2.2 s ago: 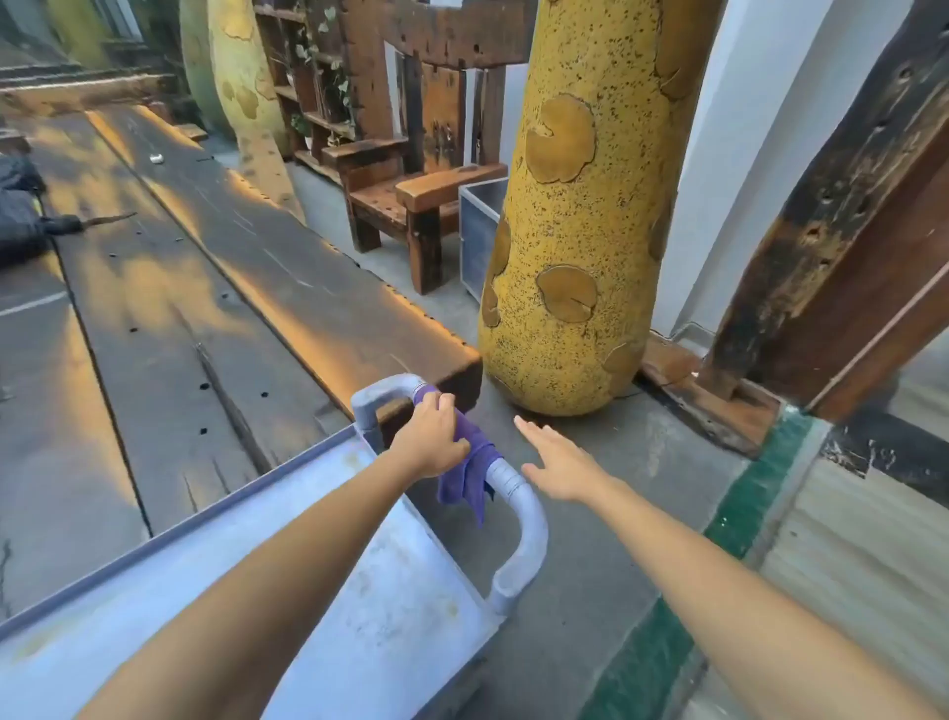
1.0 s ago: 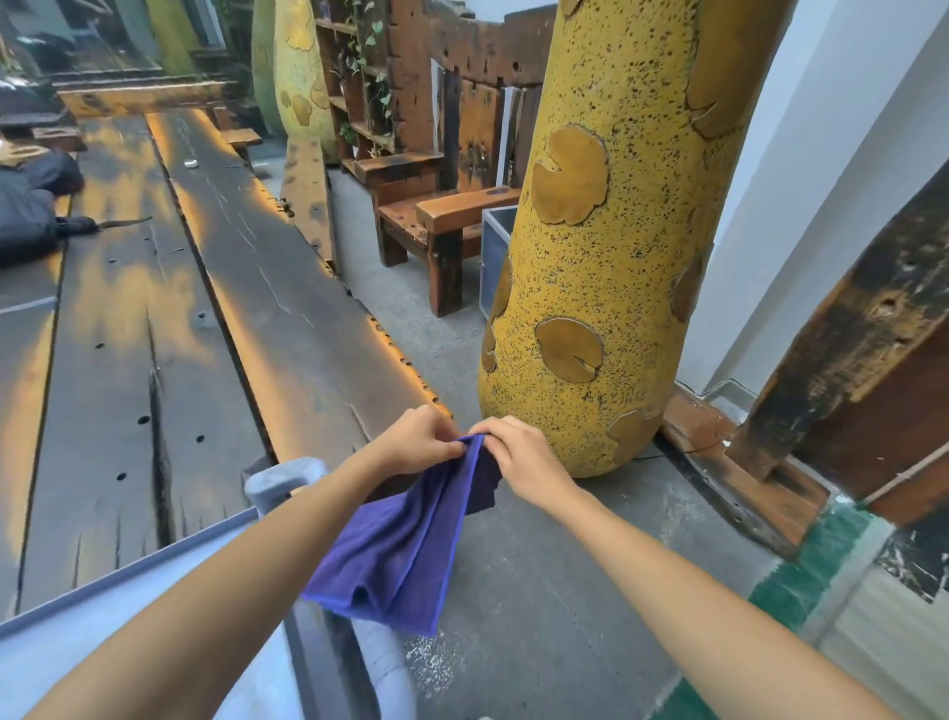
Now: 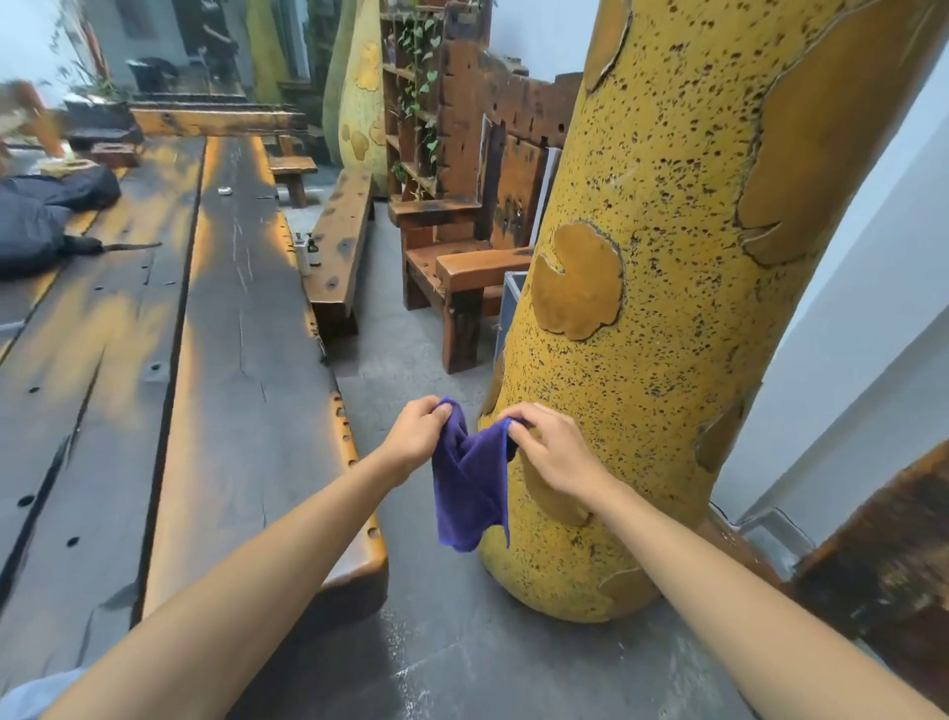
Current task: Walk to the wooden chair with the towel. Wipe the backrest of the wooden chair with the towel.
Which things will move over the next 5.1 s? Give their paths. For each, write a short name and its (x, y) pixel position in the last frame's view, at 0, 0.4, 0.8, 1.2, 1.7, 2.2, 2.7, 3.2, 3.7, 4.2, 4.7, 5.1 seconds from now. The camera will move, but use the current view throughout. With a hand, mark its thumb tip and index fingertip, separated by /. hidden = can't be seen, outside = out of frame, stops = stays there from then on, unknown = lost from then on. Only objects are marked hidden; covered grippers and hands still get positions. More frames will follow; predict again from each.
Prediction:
purple towel: (472, 478) (479, 385) (450, 360) (405, 298) (383, 294) (365, 264) (376, 219) (377, 182) (411, 169) (424, 159) (420, 136) (415, 126)
left hand: (444, 409)/(449, 427) (457, 319)/(462, 343) (435, 319)/(442, 329) (408, 293)/(412, 290) (354, 305)/(345, 301) (355, 255)/(351, 260) (368, 205)/(360, 212) (377, 182)/(367, 185) (391, 166)/(382, 174) (411, 145)/(411, 148) (427, 128)/(427, 127) (429, 122)/(431, 120)
right hand: (512, 426)/(498, 427) (513, 348)/(503, 352) (453, 320)/(449, 318) (403, 271)/(402, 281) (373, 270)/(366, 269) (367, 248)/(368, 252) (388, 199)/(387, 202) (399, 157)/(393, 156) (446, 141)/(441, 141) (448, 156)/(445, 154) (421, 120)/(419, 117) (426, 122)/(428, 120)

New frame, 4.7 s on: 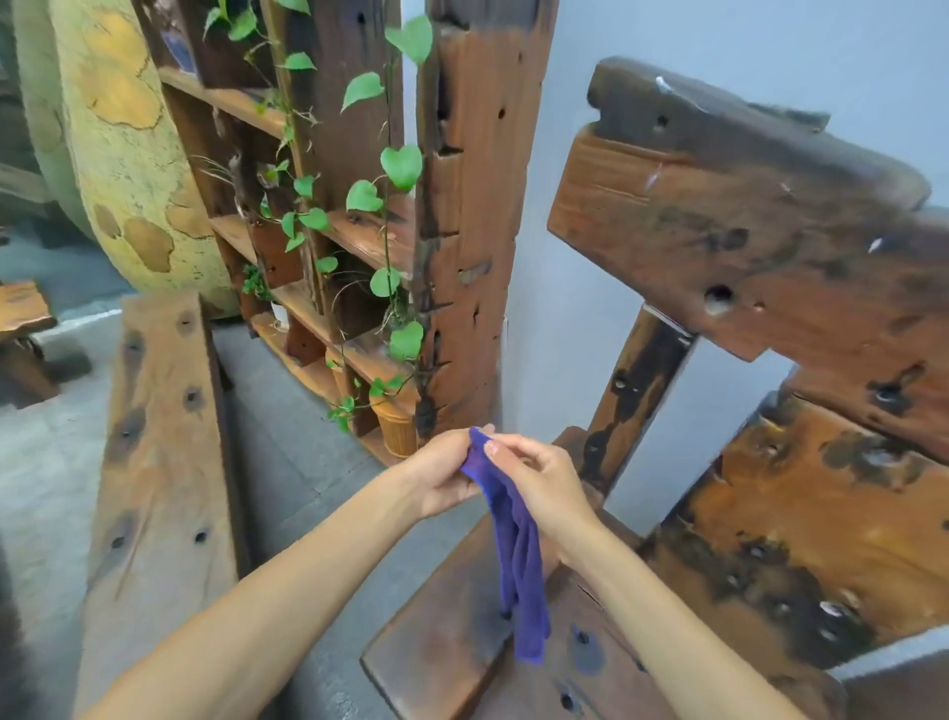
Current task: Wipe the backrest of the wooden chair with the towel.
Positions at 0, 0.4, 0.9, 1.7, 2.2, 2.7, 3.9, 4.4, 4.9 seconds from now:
purple towel: (513, 542) (439, 439) (572, 351) (645, 104) (603, 160) (614, 150) (613, 235) (601, 139) (636, 260)
left hand: (493, 436)/(508, 448) (495, 407)/(505, 404) (579, 272)/(598, 275) outside (662, 37)/(674, 60) (600, 25)/(641, 30) (592, 115)/(612, 135) unknown
right hand: (488, 444)/(477, 440) (492, 422)/(493, 409) (604, 337)/(604, 343) outside (629, 99)/(641, 85) (639, 91)/(685, 68) (597, 218)/(627, 191) (614, 36)/(627, 81) (625, 267)/(639, 247)

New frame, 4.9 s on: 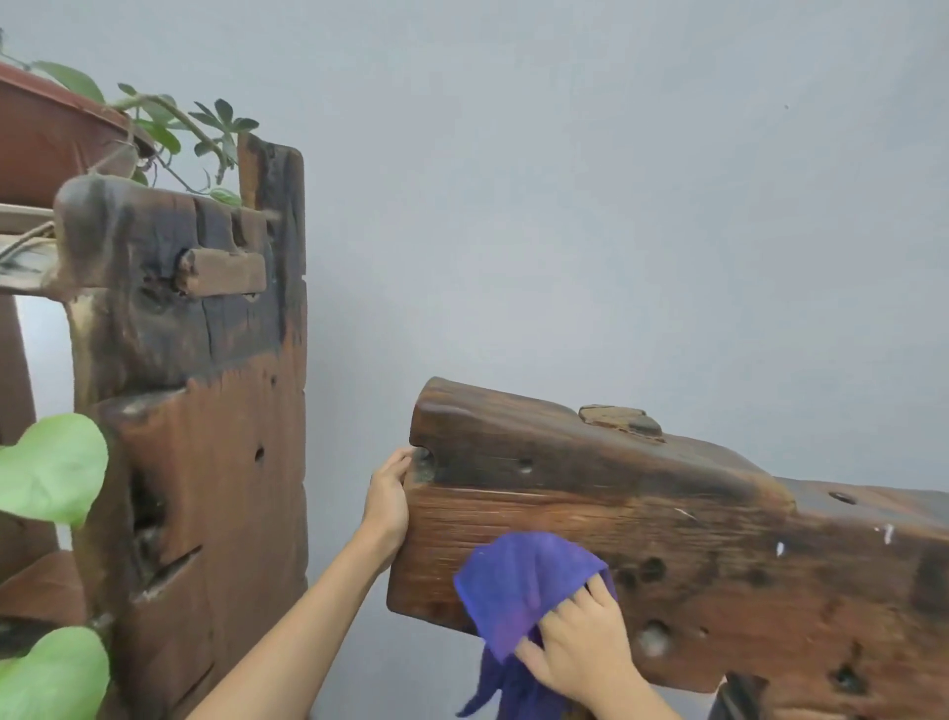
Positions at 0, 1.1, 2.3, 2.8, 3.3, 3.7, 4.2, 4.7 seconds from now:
purple towel: (526, 606) (524, 517) (699, 625) outside outside (889, 665) outside outside
left hand: (409, 459)/(439, 459) (406, 461)/(439, 472) (686, 477)/(651, 442) (886, 483)/(831, 510) (871, 482)/(829, 523) (873, 476)/(827, 497) outside outside
right hand: (520, 626)/(519, 581) (505, 539)/(489, 481) (673, 608)/(678, 583) outside outside (906, 676)/(879, 638) outside outside

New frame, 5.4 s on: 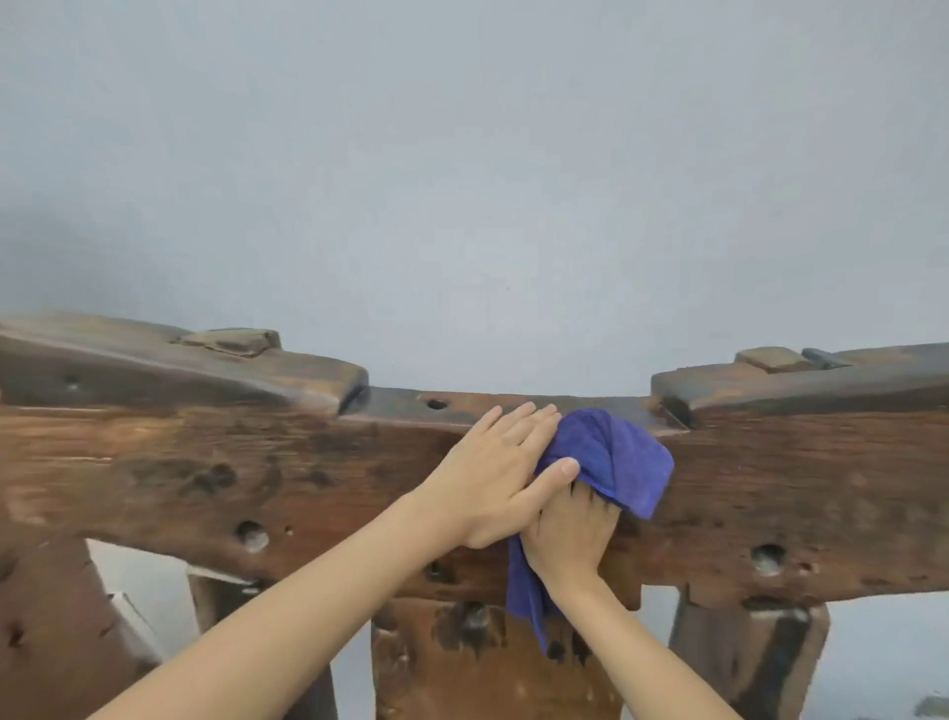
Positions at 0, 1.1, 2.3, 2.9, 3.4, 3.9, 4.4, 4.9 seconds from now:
purple towel: (590, 482) (38, 628) (71, 659) (59, 460) (108, 391) (117, 396) (69, 405) (18, 537)
left hand: (569, 464)/(559, 412) outside outside outside outside (12, 428)/(83, 435) outside/(35, 519) outside
right hand: (534, 482)/(550, 480) (71, 525)/(36, 547) (197, 630)/(233, 595) (258, 372)/(250, 379) (38, 289)/(100, 288) (16, 298)/(83, 307) outside/(31, 426) outside/(41, 420)

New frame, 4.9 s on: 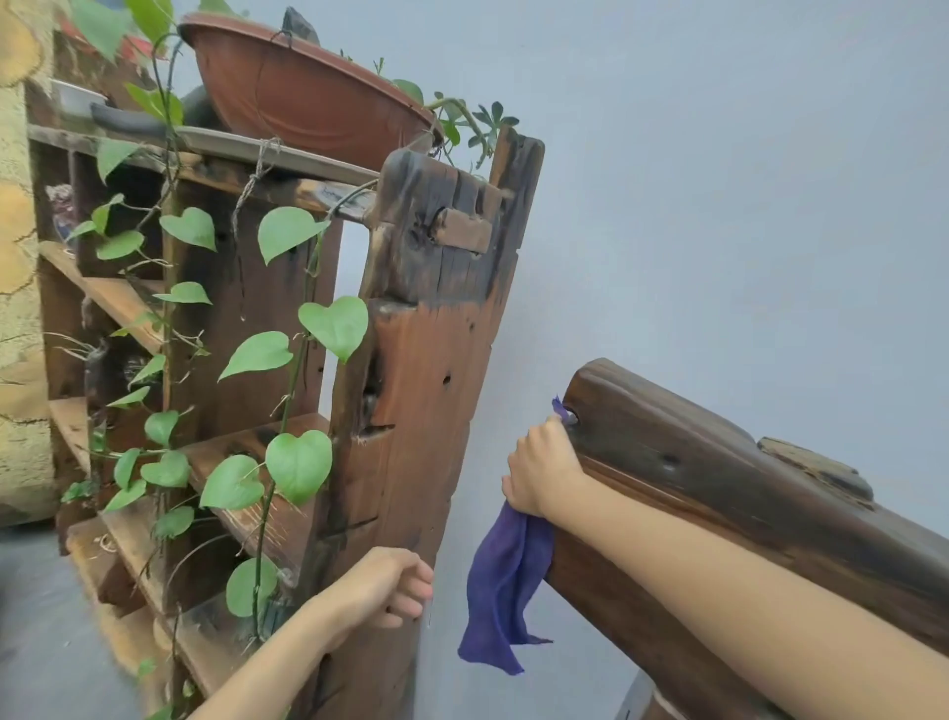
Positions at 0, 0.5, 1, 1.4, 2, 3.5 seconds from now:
purple towel: (507, 564) (508, 570) (611, 428) (694, 463) (932, 619) outside
left hand: (410, 565)/(427, 588) (464, 558)/(471, 541) (613, 462)/(595, 396) (805, 445)/(757, 450) outside outside
right hand: (512, 463)/(535, 451) (508, 464)/(546, 454) (670, 350)/(672, 350) (944, 488)/(912, 480) outside outside

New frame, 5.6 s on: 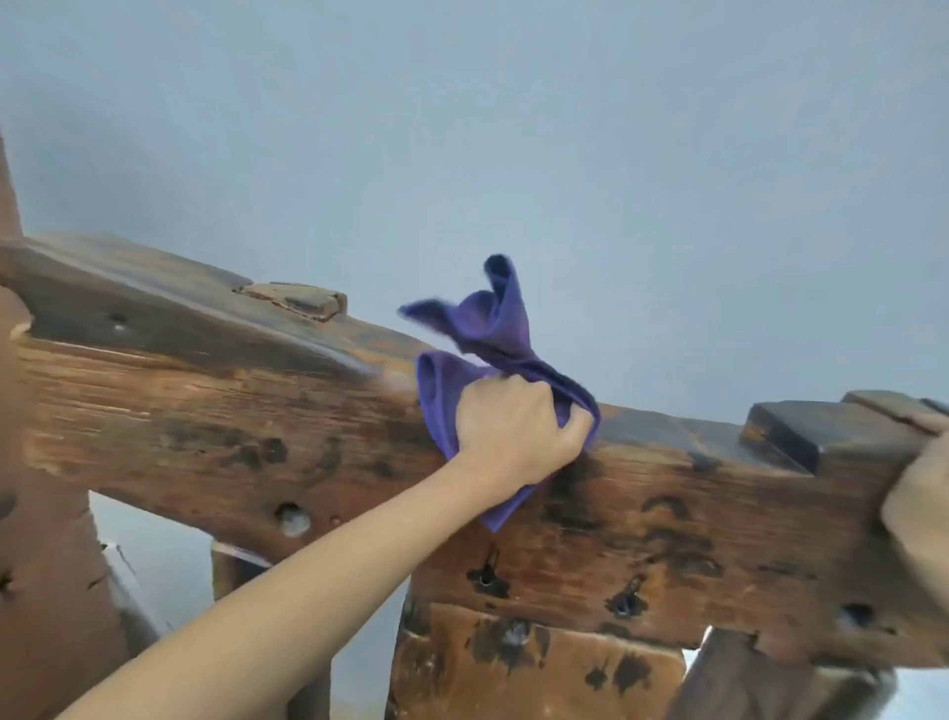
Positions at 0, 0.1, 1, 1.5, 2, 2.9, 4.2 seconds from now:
purple towel: hidden hidden (493, 433) (695, 475) (750, 537) (691, 540) (797, 498)

